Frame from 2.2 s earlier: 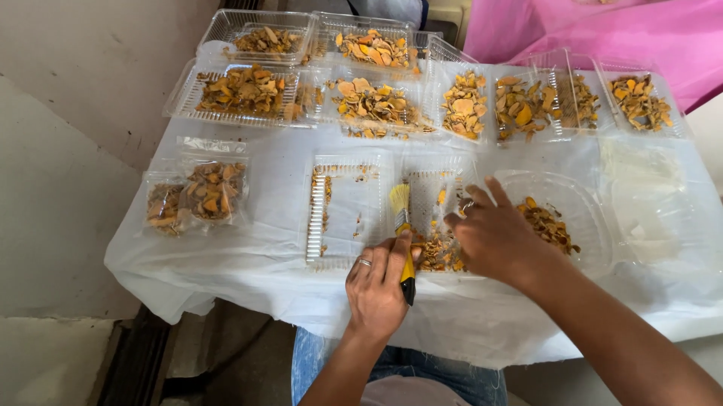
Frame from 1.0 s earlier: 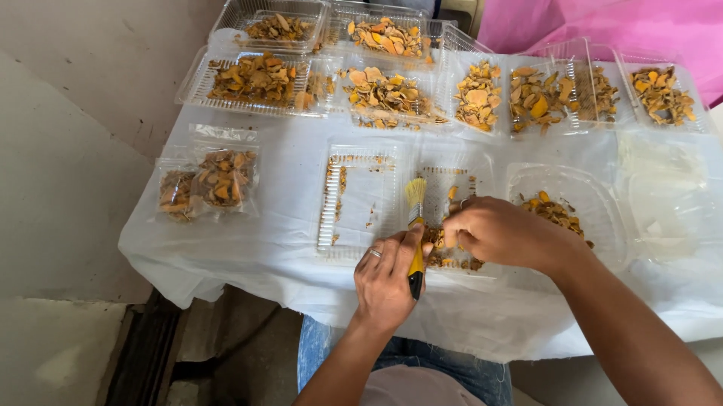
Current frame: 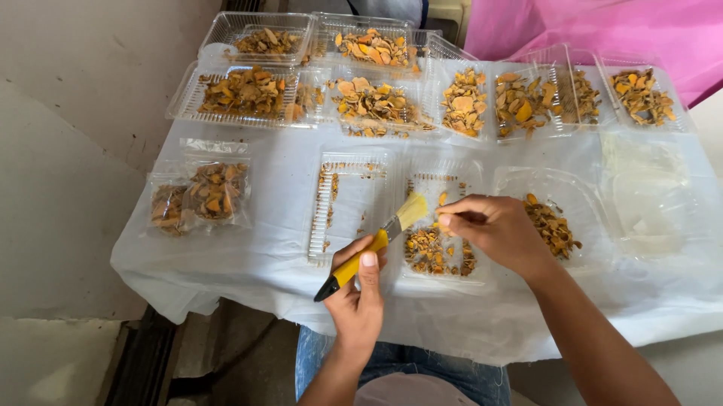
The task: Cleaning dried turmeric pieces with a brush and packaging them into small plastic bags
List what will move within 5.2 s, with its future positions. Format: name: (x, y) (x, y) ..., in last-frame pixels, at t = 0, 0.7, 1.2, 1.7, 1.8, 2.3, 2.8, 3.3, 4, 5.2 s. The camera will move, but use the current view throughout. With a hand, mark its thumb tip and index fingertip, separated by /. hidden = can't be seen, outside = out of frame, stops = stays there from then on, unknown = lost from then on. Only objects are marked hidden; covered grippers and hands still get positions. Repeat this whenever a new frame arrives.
yellow-handled paintbrush: (373, 245) (411, 250) (385, 248) (378, 243) (377, 244) (377, 244) (397, 253) (405, 251) (381, 248) (393, 250)
pinch of dried turmeric pieces: (444, 224) (465, 213) (552, 215) hidden hidden hidden hidden hidden hidden hidden
pinch of dried turmeric pieces: hidden hidden hidden hidden hidden hidden (456, 209) (463, 207) (554, 221) hidden
left hand: (370, 260)/(367, 239) (412, 260)/(412, 245) (386, 257)/(385, 243) (382, 253)/(378, 235) (381, 253)/(377, 235) (380, 253)/(376, 236) (395, 268)/(393, 249) (403, 266)/(400, 245) (384, 255)/(382, 242) (397, 258)/(395, 243)
right hand: (444, 222)/(438, 212) (465, 220)/(459, 200) (555, 218)/(555, 219) (452, 238)/(424, 221) (437, 251)/(417, 230) (426, 258)/(429, 260) (462, 212)/(458, 197) (472, 212)/(467, 197) (557, 221)/(565, 234) (451, 255)/(455, 263)

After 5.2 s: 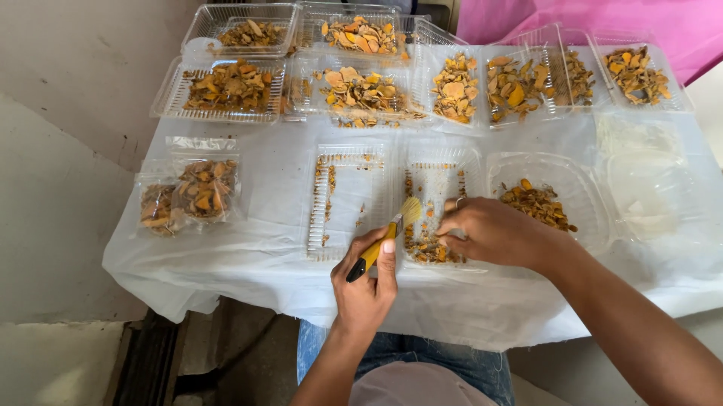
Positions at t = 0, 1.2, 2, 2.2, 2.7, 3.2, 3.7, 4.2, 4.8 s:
yellow-handled paintbrush: (384, 239) (375, 239) (370, 238) (370, 237) (372, 236) (369, 235) (370, 238) (386, 239) (418, 228)
pinch of dried turmeric pieces: hidden hidden hidden hidden hidden hidden (423, 242) (459, 186) (461, 188)
left hand: (388, 247)/(386, 232) (379, 250)/(376, 233) (369, 247)/(370, 228) (370, 245)/(371, 226) (370, 246)/(371, 227) (367, 245)/(367, 226) (373, 252)/(368, 231) (381, 260)/(378, 235) (418, 239)/(420, 219)
right hand: (444, 243)/(449, 250) (434, 239)/(434, 221) (438, 199)/(421, 167) (426, 206)/(408, 182) (407, 258)/(411, 222) (451, 225)/(439, 224) (427, 246)/(433, 250) (471, 190)/(466, 173) (469, 196)/(463, 177)

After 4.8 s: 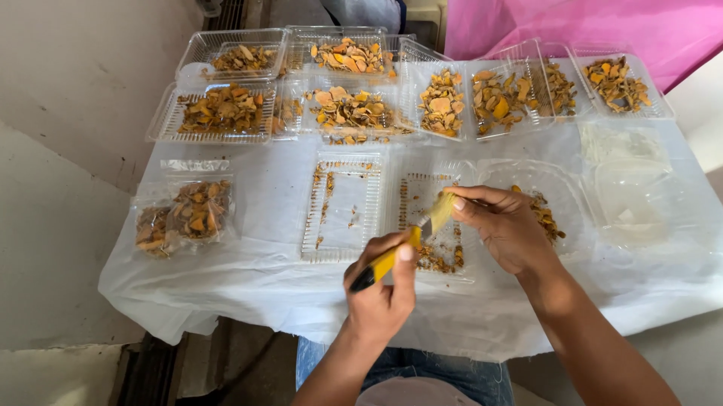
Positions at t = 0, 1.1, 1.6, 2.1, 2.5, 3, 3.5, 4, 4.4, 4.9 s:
yellow-handled paintbrush: (404, 244) (366, 243) (367, 245) (360, 246) (359, 248) (363, 249) (394, 251) (400, 248) (369, 252) (367, 252)
pinch of dried turmeric pieces: hidden hidden hidden hidden hidden (414, 250) (450, 205) (454, 204) (537, 209) hidden
left hand: (405, 254)/(407, 234) (367, 253)/(366, 235) (365, 252)/(370, 237) (363, 260)/(359, 238) (361, 263)/(358, 240) (365, 264)/(361, 242) (391, 265)/(391, 247) (395, 262)/(395, 247) (370, 260)/(371, 248) (370, 262)/(367, 244)
right hand: (457, 209)/(450, 190) (467, 232)/(463, 206) (432, 238)/(419, 226) (406, 269)/(403, 225) (421, 258)/(418, 228) (419, 253)/(426, 260) (459, 214)/(456, 199) (462, 212)/(459, 197) (547, 218)/(537, 207) (458, 261)/(448, 247)

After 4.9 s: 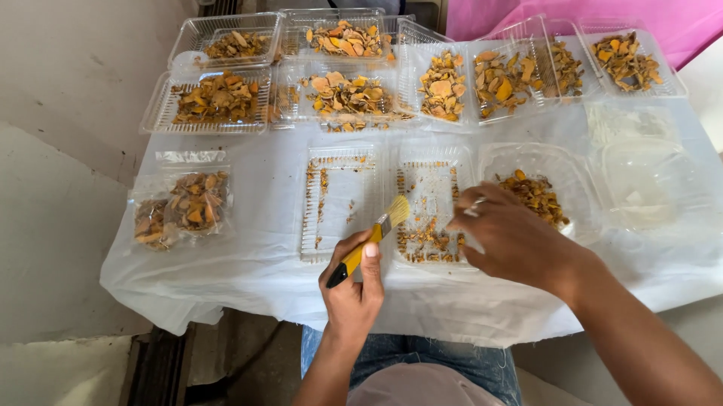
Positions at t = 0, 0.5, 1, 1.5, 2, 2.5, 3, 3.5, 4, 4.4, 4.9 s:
yellow-handled paintbrush: (368, 241) (377, 241) (360, 248) (360, 247) (346, 247) (342, 241) (342, 242) (355, 240) (369, 251) (383, 248) (351, 255)
clear rectangular clamshell container with turmeric crumbs: (387, 204) (395, 207) (374, 205) (366, 205) stops
pinch of dried turmeric pieces: hidden hidden hidden hidden hidden hidden (384, 243) (431, 190) (429, 195) (427, 190) (479, 177)
left hand: (372, 251)/(369, 233) (374, 246)/(378, 233) (362, 259)/(356, 239) (362, 259)/(356, 238) (347, 266)/(338, 244) (340, 260)/(335, 236) (338, 259)/(334, 237) (344, 269)/(343, 241) (365, 267)/(364, 246) (381, 267)/(378, 243) (352, 266)/(350, 247)
right hand: (462, 249)/(451, 235) (464, 258)/(470, 239) (468, 277)/(468, 247) (454, 264)/(445, 248) (418, 242)/(406, 206) (386, 260)/(388, 234) (387, 247)/(391, 254) (437, 191)/(430, 181) (436, 194)/(432, 186) (434, 198)/(425, 185) (487, 180)/(480, 170)

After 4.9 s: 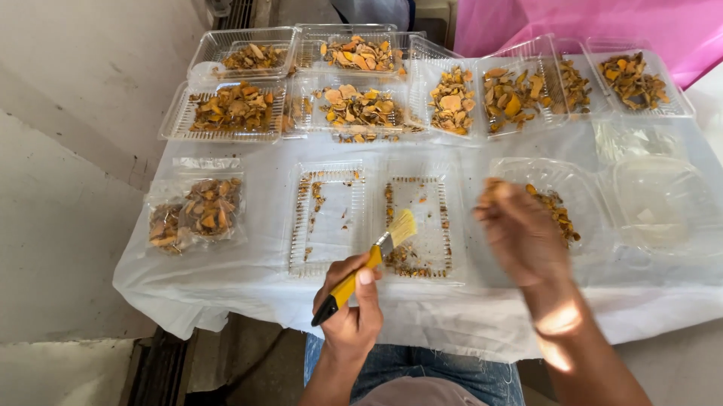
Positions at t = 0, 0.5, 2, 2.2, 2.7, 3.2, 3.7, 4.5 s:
yellow-handled paintbrush: (366, 266) (359, 251) (356, 250) (358, 251) (360, 254) (395, 274) (367, 263) (375, 256)
clear rectangular clamshell container with turmeric crumbs: (376, 220) (376, 220) (396, 228) (397, 229) (397, 222) stops
pinch of dried turmeric pieces: hidden hidden hidden hidden (407, 260) (449, 220) hidden hidden
left hand: (367, 277)/(365, 258) (360, 265)/(355, 246) (354, 270)/(351, 246) (356, 269)/(352, 246) (359, 271)/(353, 248) (392, 293)/(389, 271) (364, 278)/(362, 256) (375, 274)/(372, 248)
right hand: (500, 195)/(493, 185) (539, 203)/(552, 184) (434, 255)/(415, 260) (415, 284)/(409, 249) (409, 260)/(409, 263) (454, 223)/(449, 206) (573, 212)/(569, 206) (405, 270)/(406, 267)

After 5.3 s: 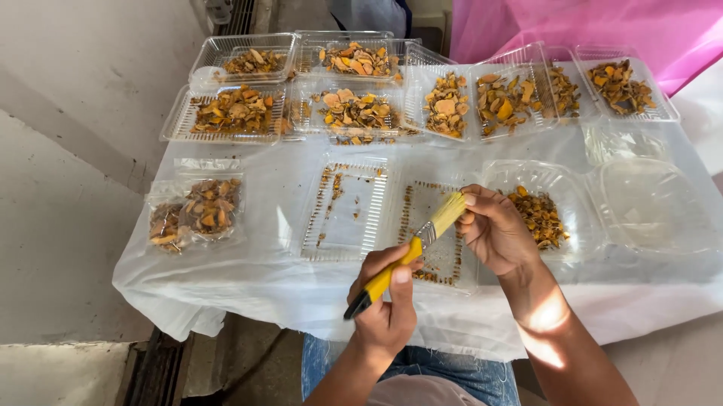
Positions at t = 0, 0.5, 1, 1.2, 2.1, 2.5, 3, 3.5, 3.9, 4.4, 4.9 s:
yellow-handled paintbrush: (409, 253) (396, 249) (366, 253) (355, 251) (274, 340) (224, 304) (260, 301) (259, 304) (256, 302) (229, 306) (124, 233)
clear rectangular clamshell container with turmeric crumbs: (393, 220) (393, 220) (393, 220) (393, 220) (393, 220) (349, 228) (333, 226) (314, 232) (319, 229) (321, 232) (321, 234)
pinch of dried turmeric pieces: (464, 210) (457, 211) (491, 198) hidden hidden hidden hidden hidden hidden hidden hidden
left hand: (402, 274)/(403, 249) (392, 264)/(392, 243) (365, 265)/(362, 245) (353, 264)/(351, 246) (289, 335)/(297, 323) (240, 303)/(249, 300) (275, 289)/(268, 275) (270, 294)/(270, 274) (266, 290)/(275, 275) (237, 293)/(253, 280) (181, 185)/(144, 207)
right hand: (465, 199)/(461, 196) (454, 204)/(450, 200) (487, 210)/(485, 200) (558, 222)/(550, 199) (437, 298)/(428, 282) (408, 296)/(393, 286) (343, 293)/(337, 285) (321, 329)/(310, 282) (339, 298)/(350, 248) (324, 304)/(315, 267) (336, 297)/(317, 268)

